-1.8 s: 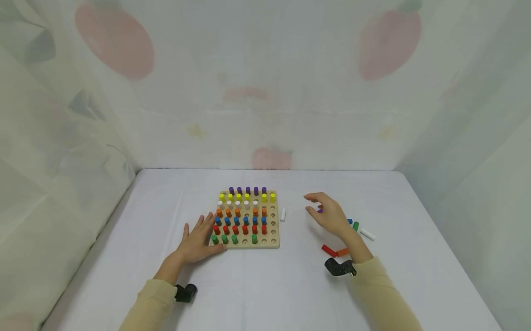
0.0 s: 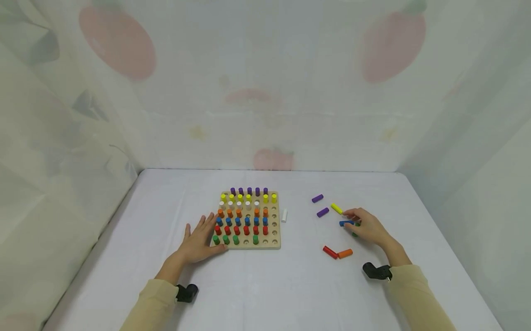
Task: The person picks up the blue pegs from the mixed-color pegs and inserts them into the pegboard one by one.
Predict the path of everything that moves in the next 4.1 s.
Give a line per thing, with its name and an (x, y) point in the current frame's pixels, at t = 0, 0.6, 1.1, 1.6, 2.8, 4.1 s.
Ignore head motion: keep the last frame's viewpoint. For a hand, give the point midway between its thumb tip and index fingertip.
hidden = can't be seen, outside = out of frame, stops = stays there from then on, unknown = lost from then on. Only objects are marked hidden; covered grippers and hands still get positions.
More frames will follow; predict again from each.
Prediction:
blue peg: (346, 222) (347, 223) (346, 222) (346, 221) (326, 214) (296, 216)
right hand: (340, 221) (339, 224) (339, 225) (340, 223) (320, 217) (289, 217)

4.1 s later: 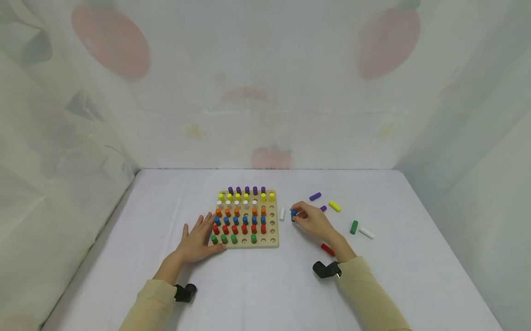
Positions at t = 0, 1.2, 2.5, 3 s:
blue peg: (294, 214) (274, 217) stops
right hand: (287, 215) (267, 218) stops

